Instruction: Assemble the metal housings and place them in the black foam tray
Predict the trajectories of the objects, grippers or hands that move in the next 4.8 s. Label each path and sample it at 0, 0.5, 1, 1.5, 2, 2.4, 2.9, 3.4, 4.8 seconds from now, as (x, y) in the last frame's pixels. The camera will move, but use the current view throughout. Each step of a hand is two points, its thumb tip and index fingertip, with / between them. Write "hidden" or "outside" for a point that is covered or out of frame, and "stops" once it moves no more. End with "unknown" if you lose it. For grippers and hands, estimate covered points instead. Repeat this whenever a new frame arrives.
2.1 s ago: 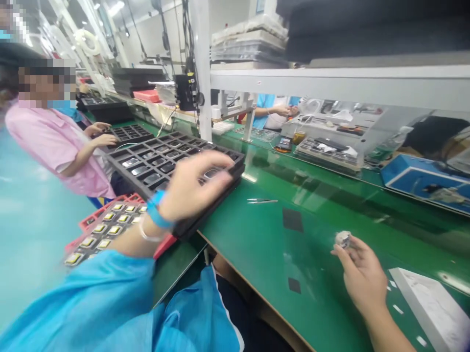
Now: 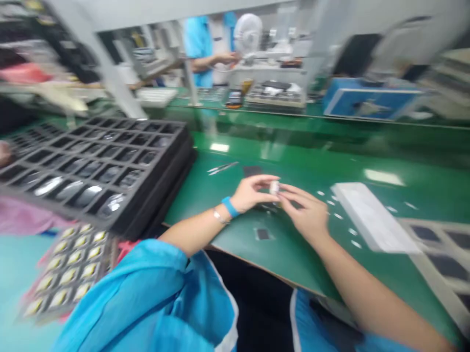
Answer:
silver metal watch housing with yellow battery: (275, 188) (269, 181) (266, 182) (268, 184) (273, 191) (263, 180) (262, 182) (271, 198) (257, 196)
left hand: (282, 203)/(279, 182) (273, 188)/(273, 176) (266, 179)/(261, 168) (268, 184)/(269, 175) (277, 195)/(274, 182) (263, 176)/(267, 173) (266, 184)/(268, 172) (276, 201)/(280, 193) (264, 196)/(262, 195)

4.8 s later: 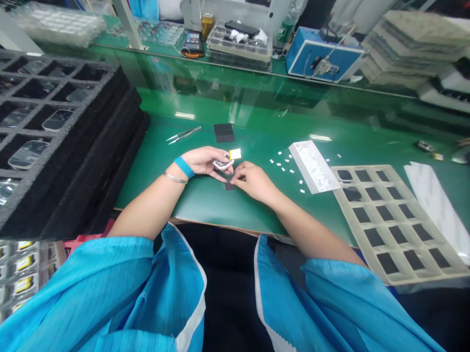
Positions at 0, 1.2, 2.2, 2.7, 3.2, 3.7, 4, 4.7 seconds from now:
silver metal watch housing with yellow battery: (223, 162) (232, 162) (238, 162) (236, 164) (238, 162) (237, 156) (239, 156) (197, 130)
left hand: (230, 162)/(229, 161) (238, 161)/(236, 159) (240, 164)/(245, 158) (242, 167)/(244, 160) (237, 161)/(246, 155) (243, 156)/(245, 149) (247, 157)/(247, 154) (211, 140)/(198, 104)
right hand: (231, 181)/(231, 183) (237, 167)/(243, 162) (245, 151)/(244, 152) (240, 156)/(240, 149) (240, 159)/(236, 162) (239, 161)/(239, 151) (237, 164)/(236, 148) (228, 173)/(227, 158)

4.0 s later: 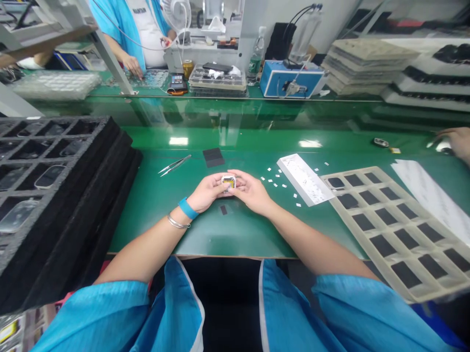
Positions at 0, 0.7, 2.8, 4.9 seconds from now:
silver metal watch housing with yellow battery: (228, 182) (183, 167) hidden hidden
dark metal watch housing with yellow battery: (380, 143) hidden hidden (227, 185)
left hand: (234, 184)/(236, 178) (196, 175)/(180, 145) unknown
right hand: (227, 190)/(225, 173) (221, 198)/(218, 183) (365, 137)/(371, 134) (231, 189)/(227, 188)

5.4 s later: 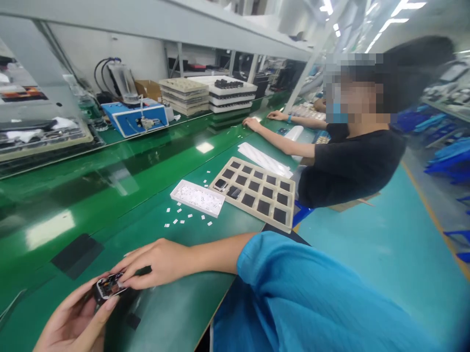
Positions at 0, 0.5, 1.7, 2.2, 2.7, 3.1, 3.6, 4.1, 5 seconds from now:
dark metal watch housing with yellow battery: (111, 286) (108, 283) (109, 287) (108, 291) (106, 295) (109, 295) (113, 291) (102, 295) (102, 300)
right hand: (126, 283)/(121, 286) (121, 281)/(118, 280) (121, 283)/(120, 284) (122, 285)/(117, 289) (121, 287)/(116, 292) (123, 285)/(118, 291) (129, 277)/(123, 284) (177, 192)/(177, 196) (119, 289)/(122, 292)

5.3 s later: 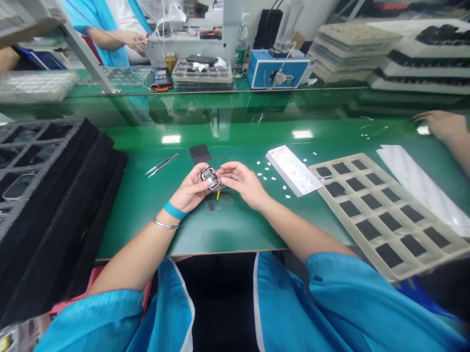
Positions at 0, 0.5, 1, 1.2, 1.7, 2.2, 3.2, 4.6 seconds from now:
dark metal watch housing with yellow battery: (211, 179) (212, 181) (210, 178) (212, 181) (214, 185) (216, 190) (201, 180) (210, 188)
left hand: (213, 183)/(208, 168) (216, 186)/(209, 171) (211, 177)/(208, 167) (214, 180)/(213, 171) (216, 185)/(217, 177) (222, 187)/(220, 182) (204, 176)/(202, 173) (218, 183)/(215, 179)
right hand: (220, 181)/(222, 169) (216, 182)/(217, 173) (224, 177)/(228, 173) (222, 183)/(224, 176) (224, 183)/(223, 180) (220, 180)/(214, 176) (211, 202)/(213, 205) (214, 188)/(218, 187)

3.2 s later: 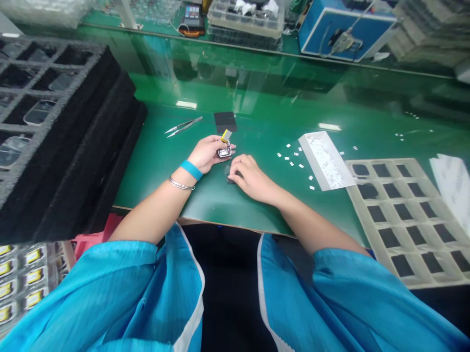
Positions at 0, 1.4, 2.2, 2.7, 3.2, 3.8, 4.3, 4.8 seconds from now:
dark metal watch housing with yellow battery: (224, 150) (234, 159) (242, 158) (237, 162) (236, 155) (241, 155) stops
left hand: (228, 146)/(226, 141) (243, 156)/(240, 151) (249, 163)/(249, 152) (245, 159)/(244, 155) (235, 151)/(242, 146) (251, 157)/(250, 149) (253, 160)/(253, 157) (255, 160)/(253, 158)
right hand: (230, 175)/(232, 178) (238, 160)/(243, 161) (247, 146)/(246, 147) (241, 152)/(240, 153) (237, 157)/(233, 158) (236, 163)/(237, 143) (232, 168)/(233, 146) (233, 167)/(232, 146)

